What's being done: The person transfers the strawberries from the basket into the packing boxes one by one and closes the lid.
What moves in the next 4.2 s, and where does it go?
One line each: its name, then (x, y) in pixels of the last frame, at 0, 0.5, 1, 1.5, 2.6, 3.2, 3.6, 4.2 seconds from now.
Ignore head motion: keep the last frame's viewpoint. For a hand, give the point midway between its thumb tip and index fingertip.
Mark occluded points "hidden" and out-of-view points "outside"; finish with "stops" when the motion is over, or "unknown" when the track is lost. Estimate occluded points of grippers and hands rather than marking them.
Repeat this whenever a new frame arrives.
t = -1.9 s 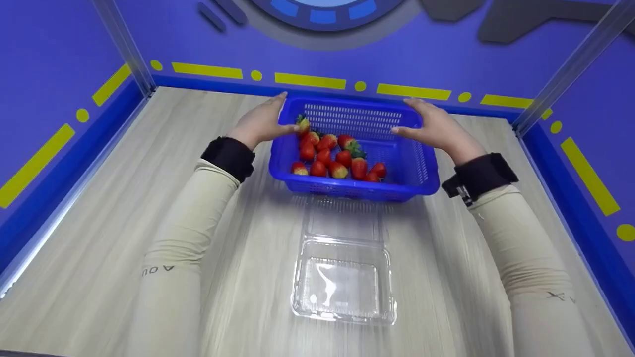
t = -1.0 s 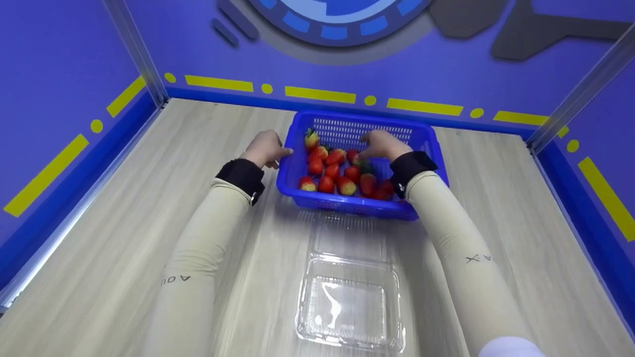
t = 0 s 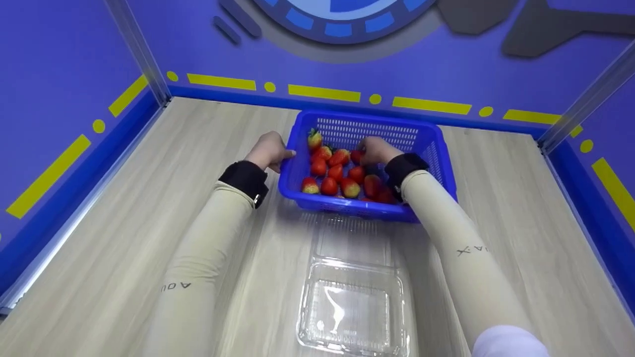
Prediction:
large red strawberry with green leaves: (357, 157) (373, 148) (384, 137) (395, 150) (379, 272) (372, 297) (368, 308) (360, 318)
left hand: (293, 160) (293, 159) (297, 141) (305, 146) (316, 250) (311, 282) (314, 292) (312, 302)
right hand: (364, 160) (380, 155) (389, 144) (400, 156) (383, 276) (377, 302) (375, 314) (367, 320)

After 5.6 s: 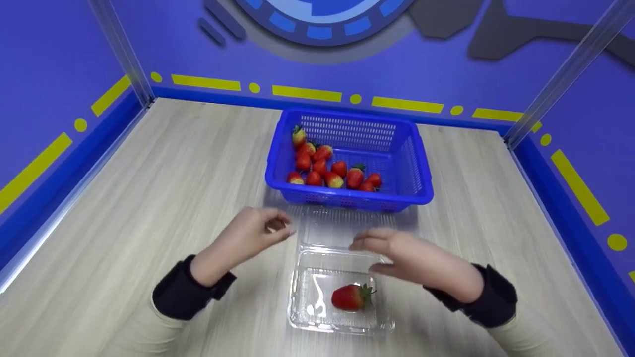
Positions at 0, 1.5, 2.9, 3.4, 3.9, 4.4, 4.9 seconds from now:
small round red strawberry: (374, 180) (374, 180) (374, 180) (372, 175) (372, 146) (370, 125) (379, 136)
left hand: (296, 233) (278, 127) (281, 152) (281, 150) (281, 126) (293, 117) (300, 134)
right hand: (363, 263) (372, 156) (378, 185) (378, 180) (376, 155) (372, 134) (379, 142)

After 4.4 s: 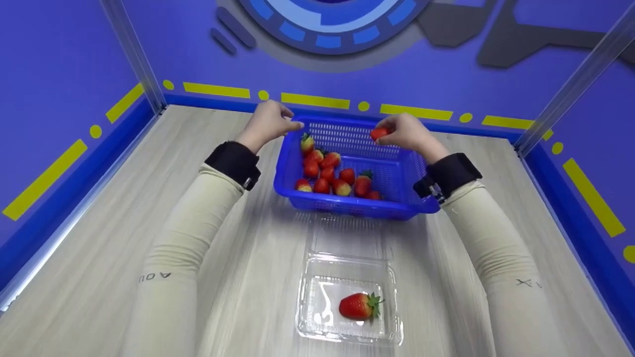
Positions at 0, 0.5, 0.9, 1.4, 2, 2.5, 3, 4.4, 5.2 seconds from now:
small round red strawberry: (379, 134) (388, 145) (385, 175) (379, 200) (373, 240) (362, 274) (357, 287) (351, 293) (351, 294)
left hand: (302, 125) (310, 142) (317, 170) (316, 190) (317, 226) (314, 255) (307, 275) (309, 286) (303, 272)
right hand: (380, 142) (387, 151) (384, 182) (379, 207) (374, 247) (362, 279) (356, 293) (355, 297) (364, 290)

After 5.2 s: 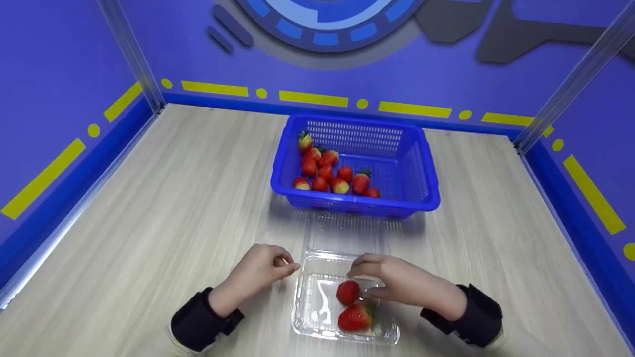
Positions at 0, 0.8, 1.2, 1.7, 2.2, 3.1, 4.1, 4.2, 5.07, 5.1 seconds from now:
long red strawberry with yellow top: (360, 183) (360, 183) (360, 183) (360, 183) (360, 183) (360, 183) (359, 183) (359, 182) (371, 156) (372, 155)
left hand: (299, 271) (296, 156) (306, 144) (301, 143) (286, 139) (288, 153) stops
right hand: (360, 288) (387, 166) (382, 150) (373, 154) (368, 157) (363, 179) (364, 187) (365, 186) (376, 159) (376, 158)

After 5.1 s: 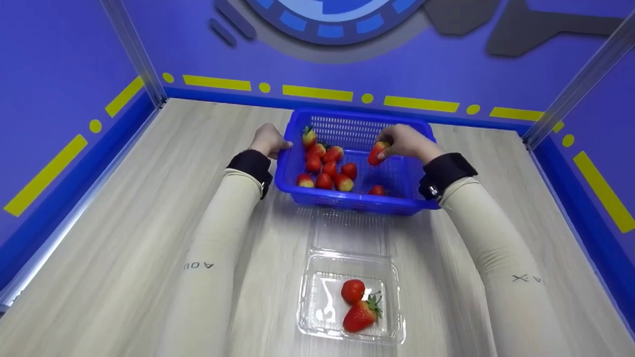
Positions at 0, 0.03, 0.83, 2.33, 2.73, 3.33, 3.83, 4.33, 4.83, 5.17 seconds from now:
long red strawberry with yellow top: (378, 153) (378, 152) (388, 153) (381, 226) (376, 269) (377, 292) (374, 298) (372, 304) stops
left hand: (291, 150) (291, 150) (289, 142) (328, 212) (329, 241) (332, 261) (337, 281) (340, 287) (336, 275) (328, 235)
right hand: (382, 155) (382, 154) (390, 156) (384, 228) (377, 271) (378, 295) (376, 299) (377, 302) (375, 293) (384, 254)

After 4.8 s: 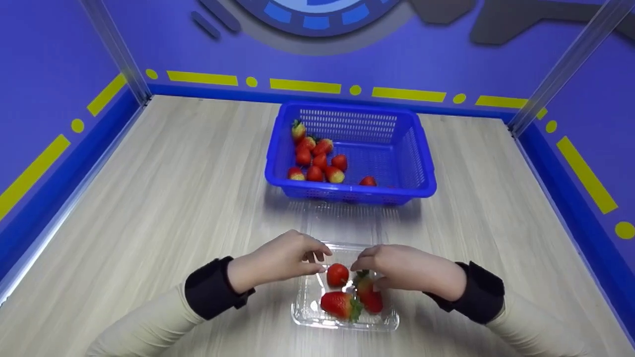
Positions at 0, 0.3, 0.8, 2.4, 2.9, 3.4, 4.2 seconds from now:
left hand: (329, 266) (319, 226) (297, 145) (280, 143) (280, 144) (281, 145) (291, 126)
right hand: (368, 281) (376, 242) (384, 169) unknown

